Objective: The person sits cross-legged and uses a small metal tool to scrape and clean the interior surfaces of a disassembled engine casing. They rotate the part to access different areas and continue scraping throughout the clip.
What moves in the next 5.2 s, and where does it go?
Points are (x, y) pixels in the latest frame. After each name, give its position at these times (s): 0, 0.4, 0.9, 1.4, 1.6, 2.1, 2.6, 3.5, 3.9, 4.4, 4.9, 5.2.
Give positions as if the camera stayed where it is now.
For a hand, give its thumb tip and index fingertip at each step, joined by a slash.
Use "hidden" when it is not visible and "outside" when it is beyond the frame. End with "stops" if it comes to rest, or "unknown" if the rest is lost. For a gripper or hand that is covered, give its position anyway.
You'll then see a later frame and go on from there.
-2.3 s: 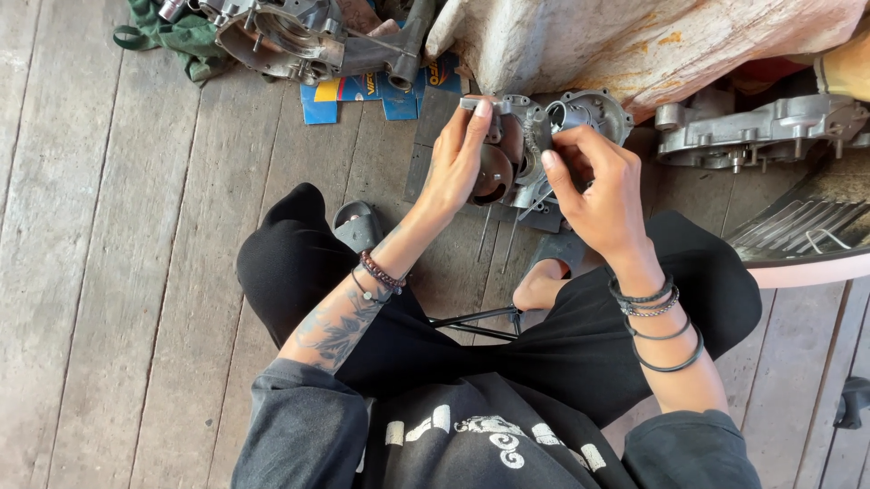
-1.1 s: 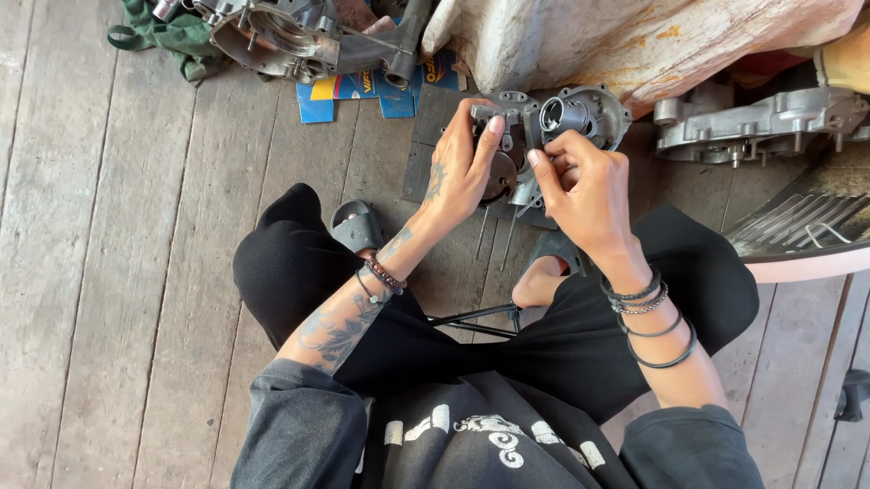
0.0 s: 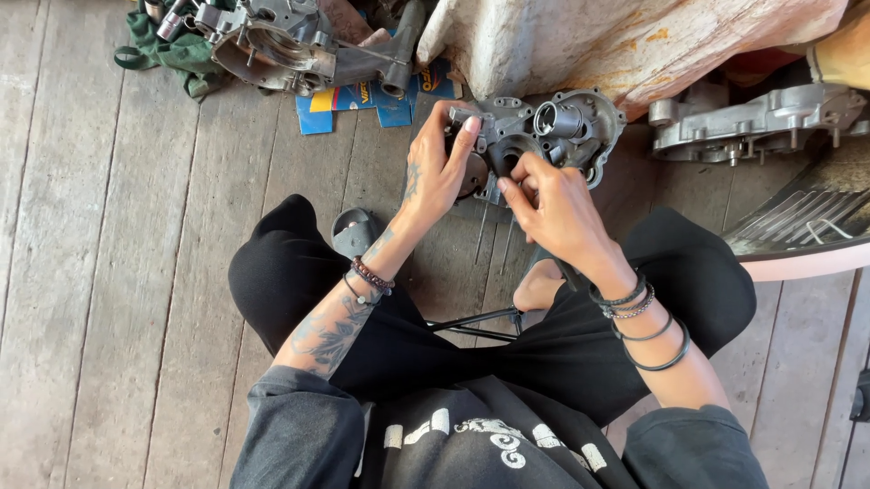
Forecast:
small metal engine housing with round plate: (473, 155) (476, 158) (477, 159) (476, 154) (478, 154) (479, 150) (472, 147) (470, 145) (480, 140) (510, 179) (513, 205) (512, 201)
black-handled wire brush: (503, 171) (505, 172) (509, 162) (508, 164) (509, 159) (526, 151) (518, 151) (510, 170) (566, 139) (630, 132) (599, 142) (601, 149)
left hand: (472, 118)/(472, 113) (481, 126)/(478, 121) (480, 128)/(480, 125) (478, 119)/(475, 115) (480, 121)/(480, 117) (483, 115)/(481, 109) (469, 108)/(471, 108) (465, 108)/(461, 103) (517, 157)/(474, 93) (549, 209)/(523, 154) (551, 247)/(535, 185) (546, 243)/(535, 178)
right hand: (506, 187)/(511, 188) (510, 184)/(512, 192) (514, 174)/(523, 176) (518, 179)/(520, 182) (516, 172)/(523, 174) (531, 161)/(537, 163) (517, 162)/(535, 175) (509, 183)/(528, 192) (559, 155)/(560, 146) (565, 149)/(580, 179) (558, 177)/(569, 207) (550, 186)/(559, 213)

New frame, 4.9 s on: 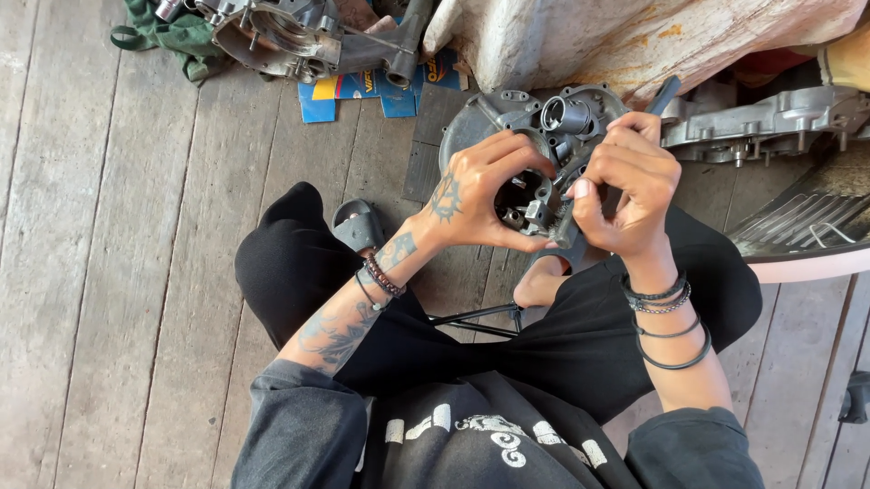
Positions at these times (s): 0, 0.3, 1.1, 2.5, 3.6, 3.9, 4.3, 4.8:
small metal engine housing with round plate: (527, 201) (526, 197) (534, 215) (523, 163) (497, 152) (498, 152) (501, 150) (489, 144)
black-handled wire brush: (618, 139) (620, 146) (621, 142) (611, 158) (556, 153) (557, 155) (554, 137) (520, 166)
left hand: (565, 244)/(552, 181) (560, 241)/(550, 174) (556, 266)/(549, 198) (550, 197)/(530, 142) (482, 106)/(492, 128) (482, 108)/(498, 122) (484, 110)/(498, 113) (470, 104)/(479, 105)
right hand: (575, 174)/(583, 204) (566, 183)/(573, 210) (571, 172)/(583, 200) (572, 134)/(586, 168) (539, 148)/(550, 143) (541, 148)/(559, 149) (559, 141)/(567, 136) (526, 171)/(532, 171)

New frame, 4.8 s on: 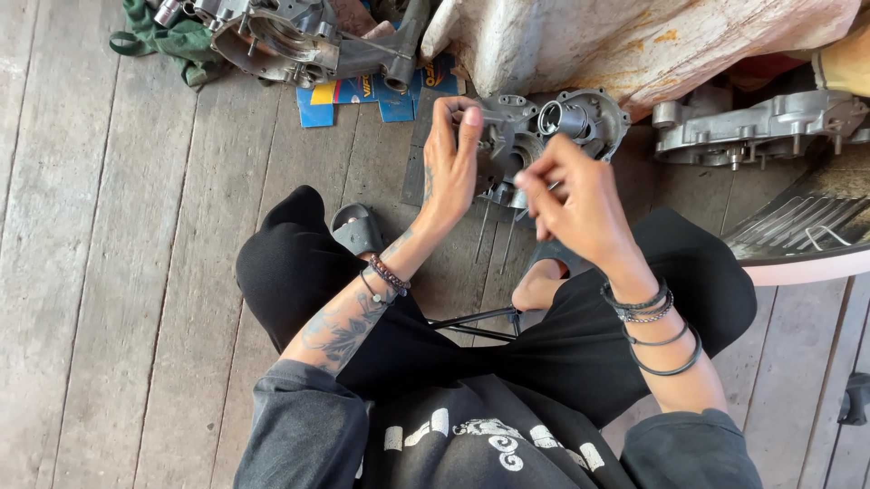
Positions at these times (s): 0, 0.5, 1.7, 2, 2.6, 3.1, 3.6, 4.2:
small metal engine housing with round plate: (485, 149) (487, 145) (488, 149) (489, 153) (488, 159) (484, 158) (495, 167) (496, 180)
black-handled wire brush: (517, 171) (513, 163) (515, 165) (519, 165) (541, 200) (556, 209) (578, 146) (591, 152)
left hand: (467, 110)/(476, 110) (466, 104)/(481, 108) (460, 106)/(488, 105) (461, 103)/(492, 106) (454, 100)/(503, 110) (453, 95)/(503, 106) (473, 107)/(504, 134) (496, 108)/(540, 141)
right hand: (523, 176)/(528, 176) (513, 168)/(532, 179) (518, 169)/(526, 172) (522, 167)/(528, 170) (525, 164)/(531, 170) (529, 171)/(534, 175) (562, 142)/(564, 137) (565, 151)/(570, 144)

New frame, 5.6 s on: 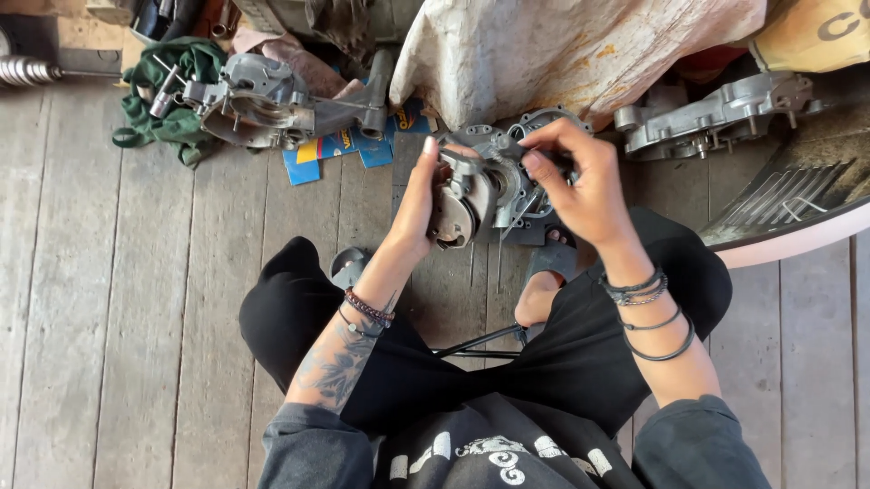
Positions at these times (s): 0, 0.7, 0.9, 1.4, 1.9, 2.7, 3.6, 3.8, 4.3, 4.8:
small metal engine housing with round plate: (459, 200) (463, 154) (463, 143) (442, 118) (431, 100) (424, 110) (429, 140) (431, 142) (422, 146) (419, 139)
black-handled wire brush: (541, 159) (514, 157) (524, 112) (470, 96) (493, 84) (512, 118) (503, 125) (477, 140) (470, 154) (481, 185)
left hand: (436, 139)/(477, 153) (456, 145)/(467, 126) (452, 127)/(470, 111) (419, 96)/(439, 88) (458, 124)/(402, 52) (455, 143)/(399, 57) (399, 95)/(423, 79) (398, 115)/(417, 99) (395, 104)/(414, 91) (387, 109)/(401, 94)
right hand: (522, 153)/(520, 146) (490, 154)/(500, 132) (553, 117)/(516, 100) (484, 117)/(483, 111) (509, 108)/(513, 64) (505, 114)/(505, 114) (481, 134)/(484, 127) (477, 145)/(480, 136) (471, 160)/(476, 158) (469, 182)/(474, 176)

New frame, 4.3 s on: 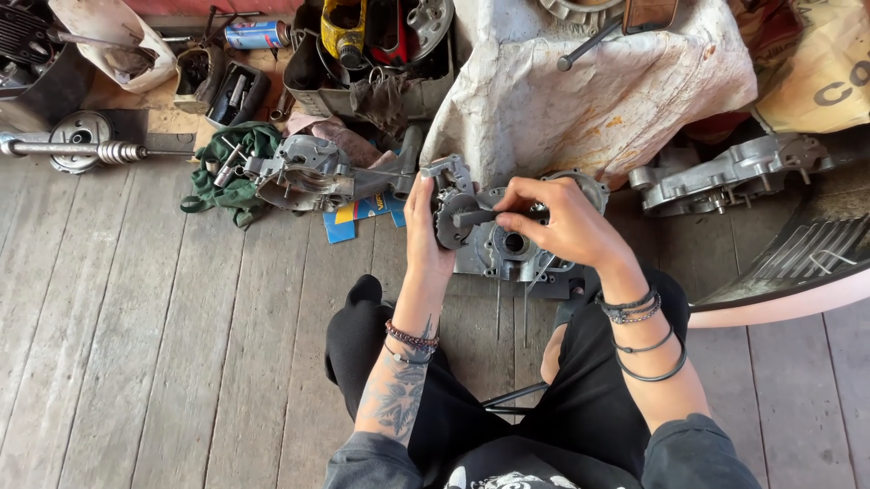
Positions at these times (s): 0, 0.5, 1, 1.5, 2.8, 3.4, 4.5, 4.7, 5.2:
black-handled wire brush: (495, 215) (505, 241) (484, 226) (479, 236) (483, 213) (482, 216) (505, 203) (498, 220) (512, 201)
left hand: (429, 174)/(446, 162) (422, 178)/(434, 165) (416, 181)/(428, 170) (418, 185)/(427, 171) (429, 173)/(443, 162) (433, 173)/(445, 164) (432, 176)/(450, 176) (434, 180)/(451, 179) (429, 175)/(450, 170)
right hand: (496, 220)/(500, 218) (494, 239)/(499, 234) (490, 233)/(492, 227) (485, 251)/(485, 247) (489, 225)/(492, 219) (487, 230)/(485, 224) (492, 211)/(500, 204) (491, 227)/(494, 224) (499, 208)/(507, 200)

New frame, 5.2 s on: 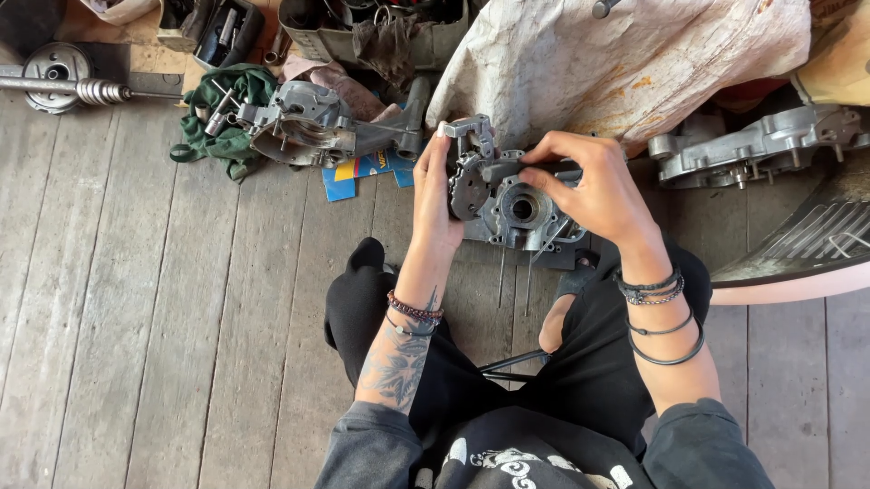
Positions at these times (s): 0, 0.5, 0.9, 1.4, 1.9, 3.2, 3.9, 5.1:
black-handled wire brush: (533, 168) (521, 184) (521, 174) (521, 187) (510, 187) (493, 187) (486, 205) (495, 203)
left hand: (441, 134)/(463, 130) (445, 136)/(469, 130) (441, 134)/(466, 128) (443, 135)/(469, 130) (428, 144)/(452, 135) (427, 132)/(447, 126) (425, 148)/(447, 143) (431, 145)/(452, 143)
right hand: (517, 175)/(526, 167) (506, 191)/(515, 185) (511, 181)/(521, 173) (508, 196)/(515, 188) (512, 201)/(518, 200) (496, 201)/(503, 201) (496, 222)/(496, 222) (489, 214)/(494, 208)

